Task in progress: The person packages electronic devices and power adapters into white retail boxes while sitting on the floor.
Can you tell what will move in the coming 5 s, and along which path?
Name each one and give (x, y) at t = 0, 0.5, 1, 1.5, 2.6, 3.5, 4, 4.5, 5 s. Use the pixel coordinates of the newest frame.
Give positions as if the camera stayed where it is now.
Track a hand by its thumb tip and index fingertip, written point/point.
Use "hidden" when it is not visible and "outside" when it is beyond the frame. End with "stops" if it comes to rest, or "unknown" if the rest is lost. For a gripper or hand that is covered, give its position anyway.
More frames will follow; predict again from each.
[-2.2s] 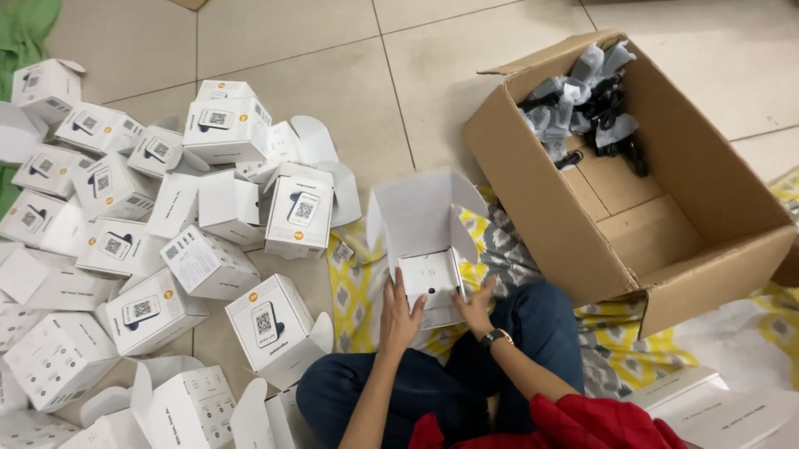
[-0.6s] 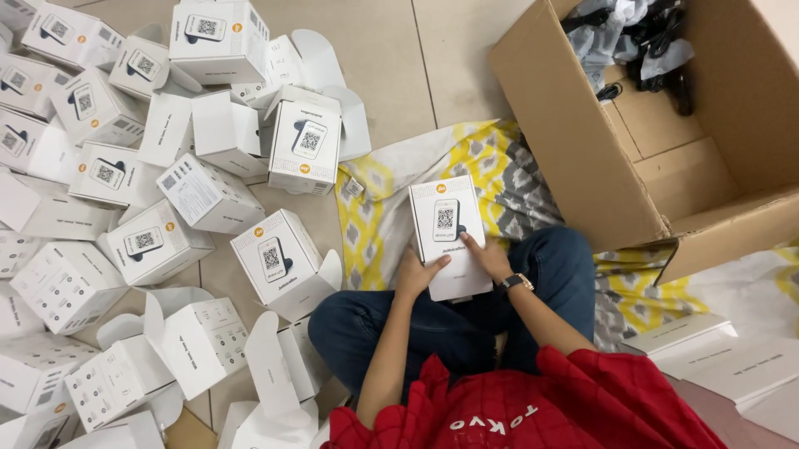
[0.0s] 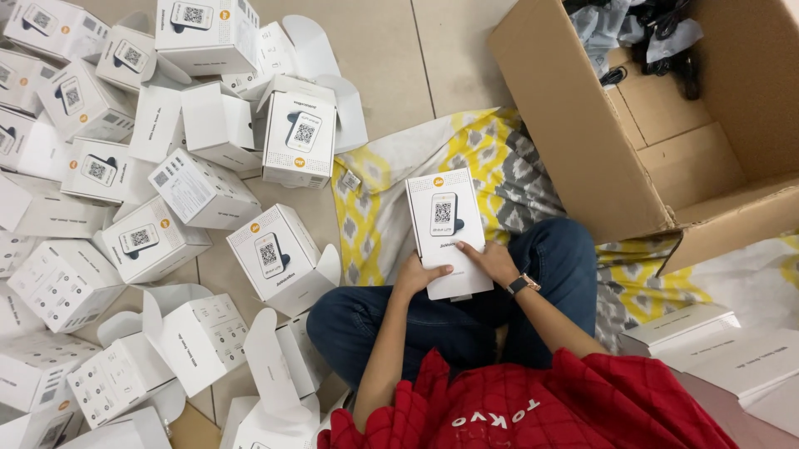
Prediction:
white retail box: (446, 227) (447, 221) (450, 211) (447, 218) (725, 296) (687, 302) (715, 354) (698, 334) (698, 334)
white retail box: hidden hidden hidden hidden (379, 231) (379, 231) (379, 231) (379, 231) (354, 202)
left hand: (451, 268)/(434, 250) (450, 260)/(430, 233) (436, 252)/(421, 235) (426, 238)/(419, 242) (686, 303)/(659, 261) (658, 289)/(650, 260) (678, 336)/(682, 303) (497, 230)/(494, 211) (327, 203)/(324, 220)
right hand: (458, 246)/(484, 258) (466, 252)/(477, 234) (474, 244)/(477, 230) (470, 246)/(475, 244) (651, 386)/(642, 378) outside/(719, 448) unknown

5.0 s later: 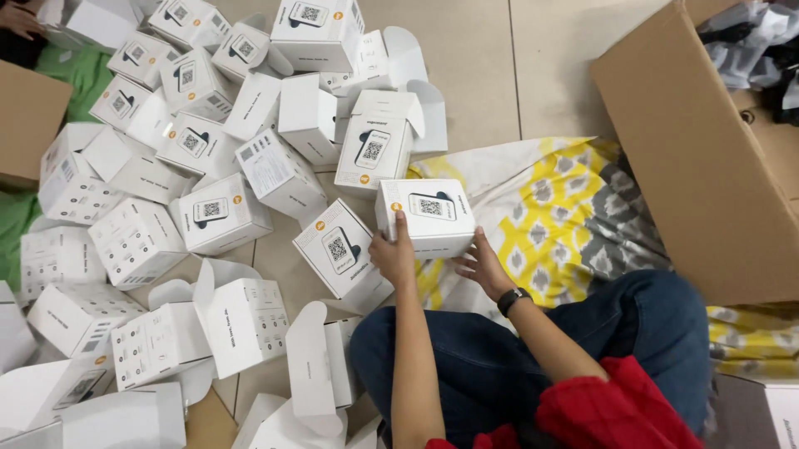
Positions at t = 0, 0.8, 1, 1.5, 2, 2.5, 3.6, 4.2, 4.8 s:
white retail box: (424, 218) (519, 232) (505, 244) (508, 240) (507, 240) (515, 247) (522, 247) (512, 246) (514, 239)
left hand: (399, 214)/(391, 231) (465, 235)/(446, 216) (488, 246)/(443, 234) (498, 258)/(481, 254) (495, 252)/(468, 249) (468, 242)/(476, 246) (525, 281)/(516, 288) (535, 288)/(508, 264) (525, 261)/(526, 222)
right hand: (478, 228)/(463, 235) (558, 249)/(538, 244) (537, 265)/(522, 263) (511, 268)/(504, 276) (506, 264)/(507, 279) (534, 288)/(509, 292) (547, 219)/(510, 225) (547, 183)/(518, 180) (541, 281)/(563, 234)

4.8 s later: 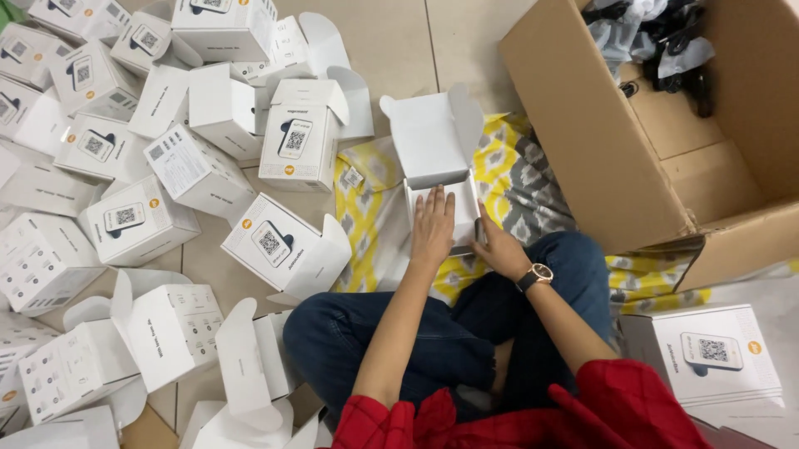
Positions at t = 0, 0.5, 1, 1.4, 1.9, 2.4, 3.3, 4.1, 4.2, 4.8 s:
coiled black cable: (628, 89) (628, 89) (628, 89) (628, 89) (628, 89) (628, 89) (618, 129) (484, 234) (481, 230) (430, 227)
power adapter in translucent wrap: hidden hidden hidden hidden (597, 89) (597, 89) (604, 138) (441, 235) (399, 223) (395, 224)
left hand: (452, 228)/(447, 191) (453, 237)/(447, 197) (454, 250)/(447, 237) (463, 242)/(454, 229) (668, 149)/(668, 123) (656, 151)/(646, 139) (659, 156)/(650, 142) (454, 237)/(445, 226) (416, 227)/(411, 230) (403, 228)/(400, 231)
right hand: (469, 244)/(483, 198) (469, 249)/(496, 196) (461, 255)/(469, 221) (462, 250)/(473, 213) (686, 151)/(703, 135) (632, 103)/(640, 82) (629, 114)/(633, 118) (475, 199)/(458, 224) (477, 194)/(455, 222) (419, 229)/(424, 202)

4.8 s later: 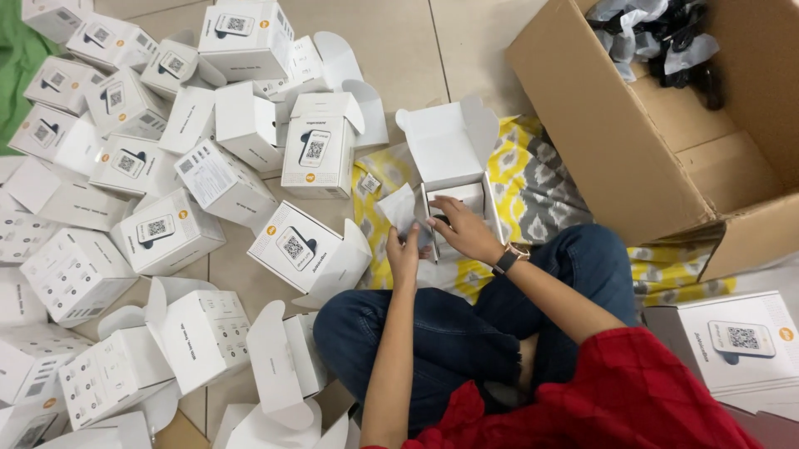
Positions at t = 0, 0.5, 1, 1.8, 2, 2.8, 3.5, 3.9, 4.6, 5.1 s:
white retail box: (459, 216) (459, 216) (459, 216) (459, 216) (459, 216) (459, 216) (459, 216) (459, 216) (445, 216) (443, 219)
coiled black cable: (441, 222) hidden hidden (459, 222) (459, 222) (459, 222) (459, 222) (459, 222) (459, 222) hidden
power adapter in translucent wrap: (407, 221) (435, 218) (440, 220) (446, 231) (446, 232) (453, 219) (453, 219) (452, 217) (447, 212) hidden
left hand: (414, 223)/(412, 227) (429, 228)/(416, 208) (433, 242)/(425, 221) (449, 252)/(430, 210) (450, 253)/(431, 213) (450, 233)/(446, 208) (448, 232)/(445, 206) (446, 227)/(437, 211) (444, 229)/(443, 230) (442, 198)/(435, 195)
right hand: (429, 223)/(434, 197) (438, 228)/(437, 225) (437, 244)/(450, 233) (460, 248)/(465, 242) (464, 252)/(465, 245) (455, 240)/(467, 211) (454, 241)/(466, 211) (455, 240)/(465, 213) (453, 240)/(487, 195) (450, 247)/(473, 199)

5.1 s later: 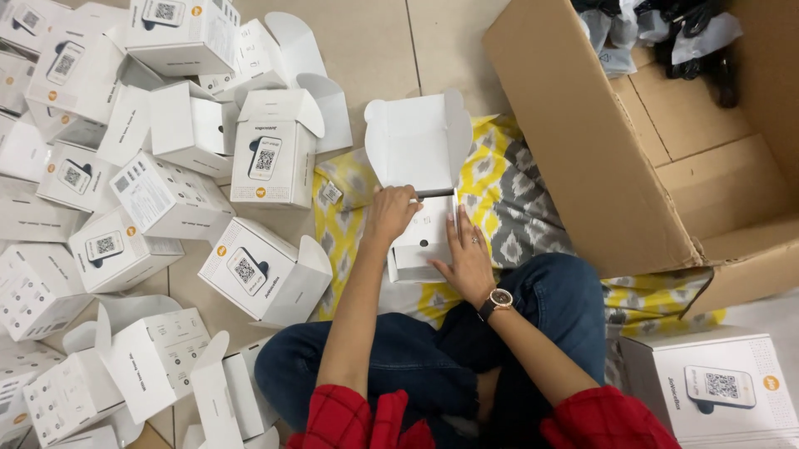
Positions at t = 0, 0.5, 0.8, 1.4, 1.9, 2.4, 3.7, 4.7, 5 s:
left hand: (422, 208)/(414, 205) (419, 240)/(407, 205) (435, 207)/(420, 198) (414, 238)/(383, 204) (429, 268)/(404, 246) (418, 285)/(411, 264) (430, 271)/(403, 253) (435, 279)/(397, 250) (438, 282)/(417, 255)
right hand: (428, 264)/(452, 214) (438, 263)/(455, 212) (440, 255)/(458, 207) (435, 247)/(480, 203) (465, 231)/(464, 231) (457, 254)/(454, 245) (449, 253)/(466, 241) (446, 275)/(465, 249) (445, 275)/(465, 252)

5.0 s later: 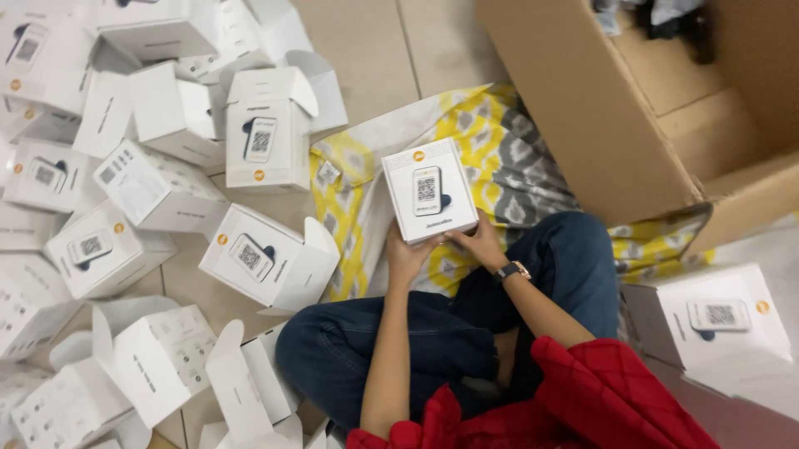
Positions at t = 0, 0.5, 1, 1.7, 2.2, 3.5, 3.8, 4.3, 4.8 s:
white retail box: (428, 193) (638, 179) (788, 340) hidden hidden (745, 339) stops
white retail box: (263, 259) (263, 259) (263, 259) (273, 245) (264, 227) (423, 180) (435, 184) (426, 183) (440, 198)
left hand: (443, 237)/(419, 215) (554, 233)/(528, 186) (698, 319)/(694, 275) (281, 237)/(227, 260) (270, 237)/(247, 259) (414, 240)/(420, 210) (425, 227)/(435, 212) (429, 236)/(437, 227) (364, 60)/(365, 21)
right hand: (447, 232)/(463, 209) (685, 264)/(713, 223) (679, 365)/(703, 344) (336, 260)/(335, 231) (294, 240)/(302, 208) (492, 201)/(464, 213) (446, 251)/(449, 233) (438, 251)/(441, 228) (439, 245)/(440, 211)

